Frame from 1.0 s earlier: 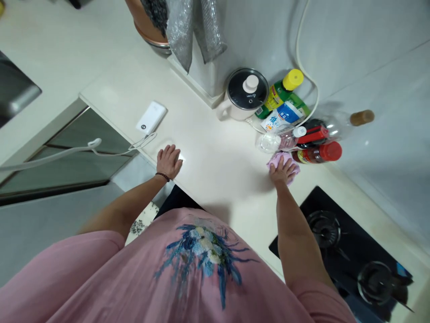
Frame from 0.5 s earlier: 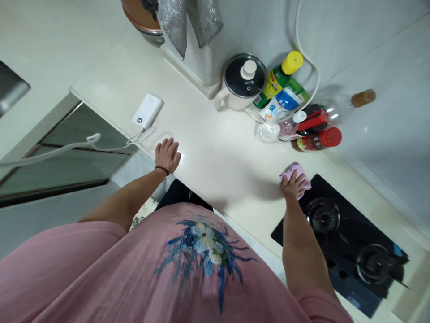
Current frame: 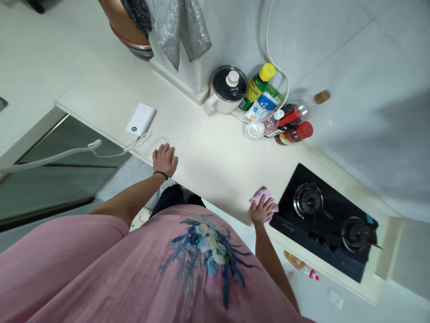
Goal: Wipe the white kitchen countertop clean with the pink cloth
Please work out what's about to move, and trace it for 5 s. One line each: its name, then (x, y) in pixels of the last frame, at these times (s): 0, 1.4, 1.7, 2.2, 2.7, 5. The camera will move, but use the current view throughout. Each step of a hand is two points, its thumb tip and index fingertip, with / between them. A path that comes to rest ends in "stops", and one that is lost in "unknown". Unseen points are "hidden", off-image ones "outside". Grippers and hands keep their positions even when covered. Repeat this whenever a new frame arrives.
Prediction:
pink cloth: (264, 203) (241, 172) (222, 195) (225, 158) (230, 126) (218, 182)
left hand: (176, 158)/(174, 148) (175, 158)/(175, 148) (174, 157)/(174, 147) (163, 155)/(167, 148) stops
right hand: (255, 201)/(265, 197) (232, 175)/(240, 167) (210, 198)/(218, 187) (216, 162)/(222, 153) (220, 126)/(228, 119) (203, 182)/(209, 171)

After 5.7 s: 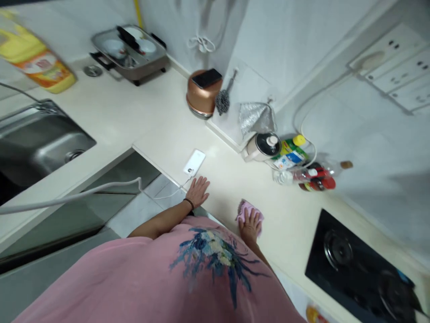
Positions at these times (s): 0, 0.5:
pink cloth: (250, 215) (233, 204)
right hand: (241, 218)/(245, 209) (222, 208)/(229, 197)

